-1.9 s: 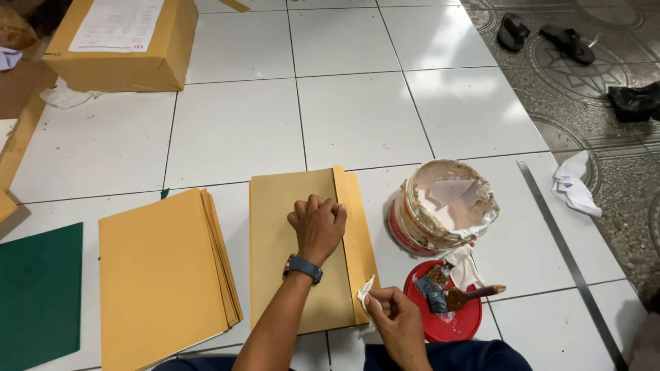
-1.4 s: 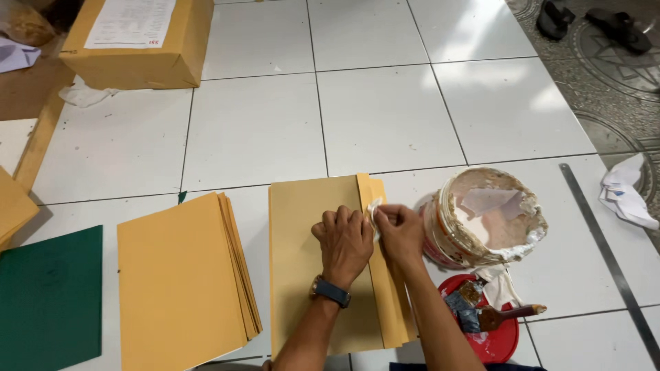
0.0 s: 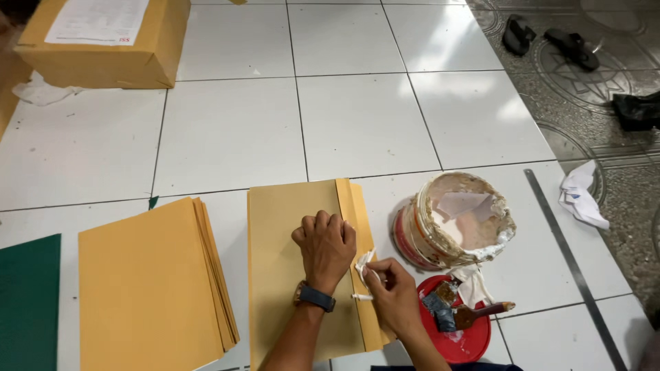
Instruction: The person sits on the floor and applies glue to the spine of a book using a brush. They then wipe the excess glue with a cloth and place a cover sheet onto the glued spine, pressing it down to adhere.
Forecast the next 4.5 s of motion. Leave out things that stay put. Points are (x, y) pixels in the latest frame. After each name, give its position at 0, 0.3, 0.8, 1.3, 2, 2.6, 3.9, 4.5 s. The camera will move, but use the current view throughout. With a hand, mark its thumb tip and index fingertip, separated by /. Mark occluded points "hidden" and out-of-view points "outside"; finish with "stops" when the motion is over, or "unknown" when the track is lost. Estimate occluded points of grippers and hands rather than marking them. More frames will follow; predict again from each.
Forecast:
small white wiping cloth: (363, 264) (352, 218) (341, 192) (349, 230) (350, 225) (368, 336) (365, 364) (395, 320)
left hand: (343, 225)/(339, 237) (340, 223)/(338, 233) (338, 217)/(334, 230) (335, 227)/(334, 240) (328, 226)/(327, 238) stops
right hand: (365, 270)/(366, 272) (351, 218)/(349, 215) (344, 186)/(341, 185) (346, 221)/(347, 211) (347, 225)/(351, 218) (364, 338)/(362, 330) (364, 370)/(363, 362) (406, 312)/(407, 303)

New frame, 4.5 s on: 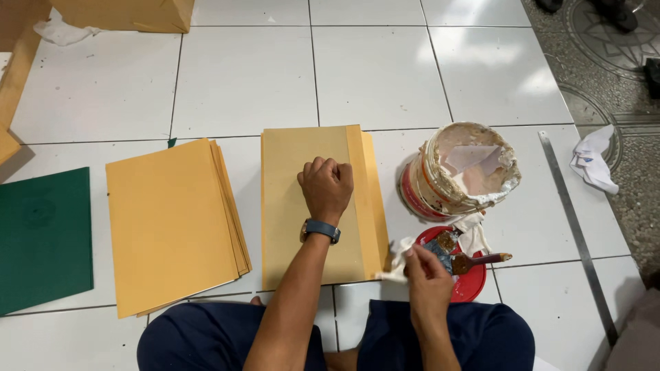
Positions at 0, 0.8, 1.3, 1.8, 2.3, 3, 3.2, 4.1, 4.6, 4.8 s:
small white wiping cloth: (398, 258) (387, 241) (384, 246) (363, 161) (381, 227) (379, 216) (381, 218) (387, 263) (456, 274) (461, 282)
left hand: (339, 169)/(336, 185) (341, 172)/(338, 186) (346, 172)/(342, 186) (347, 172)/(344, 186) (345, 172)/(343, 184) (347, 170)/(345, 183) (345, 170)/(345, 184) (344, 169)/(345, 180) (351, 220)/(351, 206) (349, 282)/(344, 255)
right hand: (409, 251)/(410, 244) (376, 250)/(379, 248) (372, 244)/(380, 251) (361, 157)/(367, 163) (374, 229)/(378, 243) (374, 220)/(376, 236) (376, 224)/(381, 241) (380, 272)/(390, 288) (452, 278)/(455, 275) (390, 277)/(391, 258)

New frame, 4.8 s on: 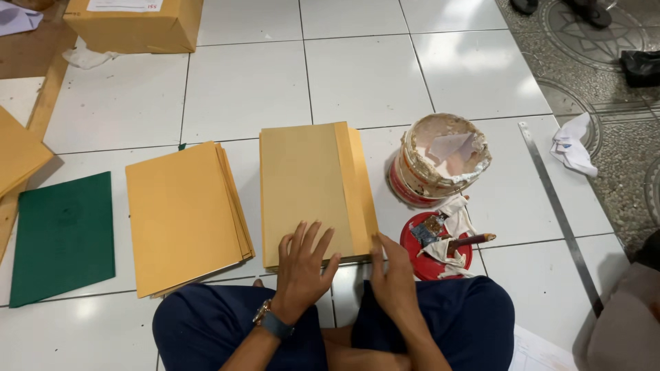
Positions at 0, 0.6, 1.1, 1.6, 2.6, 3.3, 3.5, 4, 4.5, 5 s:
small white wiping cloth: (443, 256) (443, 256) (443, 256) (443, 256) (443, 256) (436, 250) (437, 250) (439, 251) (472, 258) (363, 221)
book with yellow cover: (311, 192) (309, 198) (298, 188) (276, 201) (294, 222) (289, 214) stops
left hand: (337, 254)/(332, 230) (341, 258)/(324, 231) (291, 211)/(298, 194) (206, 183)/(214, 166) (293, 166)/(292, 148) (312, 183)/(314, 163) (321, 186)/(321, 179) stops
right hand: (376, 251)/(377, 235) (358, 237)/(351, 213) (379, 206)/(389, 189) (373, 237)/(359, 208) (329, 251)/(331, 244) (449, 251)/(444, 245) (445, 255)/(449, 247) (448, 255)/(456, 252) (485, 250)/(491, 251) (398, 206)/(394, 191)

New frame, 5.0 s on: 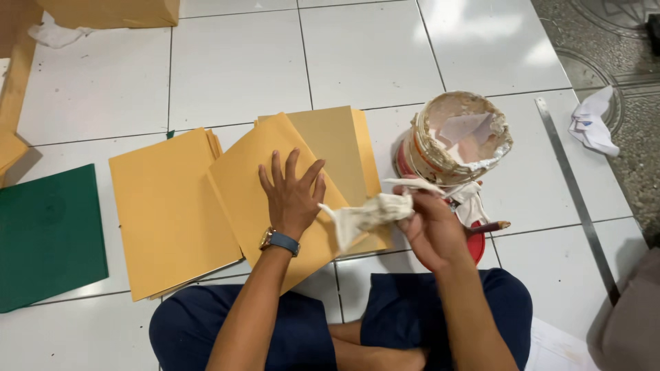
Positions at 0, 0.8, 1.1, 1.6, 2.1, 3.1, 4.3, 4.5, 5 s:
small white wiping cloth: (371, 214) (344, 205) (343, 213) (316, 167) (351, 218) (340, 202) (342, 199) (304, 149) (276, 114)
left hand: (320, 177)/(322, 164) (320, 175)/(318, 162) (306, 174)/(302, 158) (304, 175)/(287, 154) (296, 173)/(283, 150) (297, 175)/(280, 149) (307, 173)/(280, 147) stops
right hand: (409, 196)/(404, 180) (349, 219)/(347, 207) (343, 242)/(346, 214) (324, 176)/(324, 164) (361, 227)/(361, 214) (355, 215)/(351, 206) (355, 207)/(357, 209) (319, 159)/(319, 162) (291, 121)/(291, 124)

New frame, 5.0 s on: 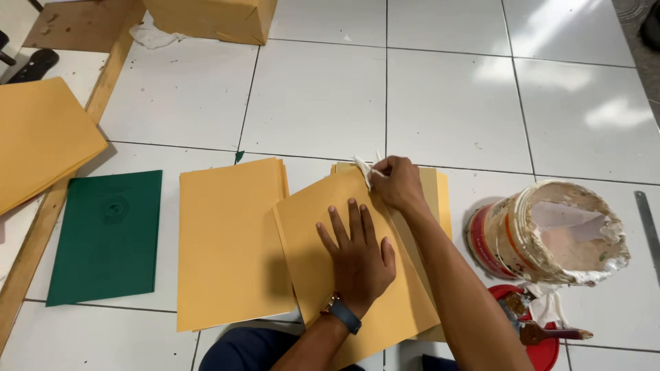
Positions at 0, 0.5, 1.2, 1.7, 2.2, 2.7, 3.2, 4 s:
small white wiping cloth: (366, 170) (428, 299) (363, 161) (424, 287) (388, 214) (367, 168) (433, 309) (429, 365)
left hand: (385, 240)/(363, 206) (381, 238)/(364, 210) (381, 238)/(363, 206) (383, 241)/(365, 210) (384, 238)/(366, 208) (382, 236)/(365, 206) (382, 241)/(365, 210) (303, 281)/(285, 259)
right hand: (373, 174)/(372, 177) (437, 311)/(438, 306) (364, 167)/(367, 164) (427, 300)/(429, 294) (399, 222)/(396, 227) (376, 176)/(373, 177) (444, 325)/(442, 329) (365, 354)/(356, 361)

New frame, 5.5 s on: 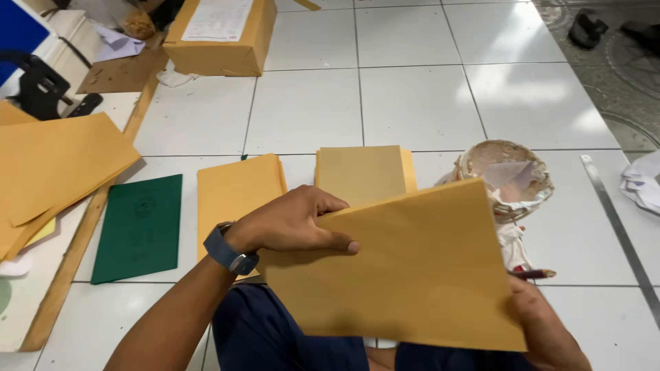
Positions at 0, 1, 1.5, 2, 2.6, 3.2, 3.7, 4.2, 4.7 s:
book with yellow cover: (397, 268) (233, 212) (241, 221) stops
glue brush with dark red handle: (521, 275) (521, 275) (521, 275) (521, 275) (507, 275) (529, 265) (500, 170) (546, 162) (569, 246)
left hand: (359, 249)/(336, 246) (204, 225)/(185, 223) (224, 237)/(206, 212) (373, 226)/(375, 214) (380, 225)/(384, 212) (382, 227)/(384, 215) (384, 220)/(388, 210) stops
right hand: (503, 292)/(461, 273) (266, 216)/(277, 202) (314, 299)/(310, 290) (495, 361)/(485, 339) (542, 265)/(531, 283) (535, 247)/(534, 265) (496, 161)/(507, 175) (562, 150)/(556, 164) (608, 248)/(603, 256)

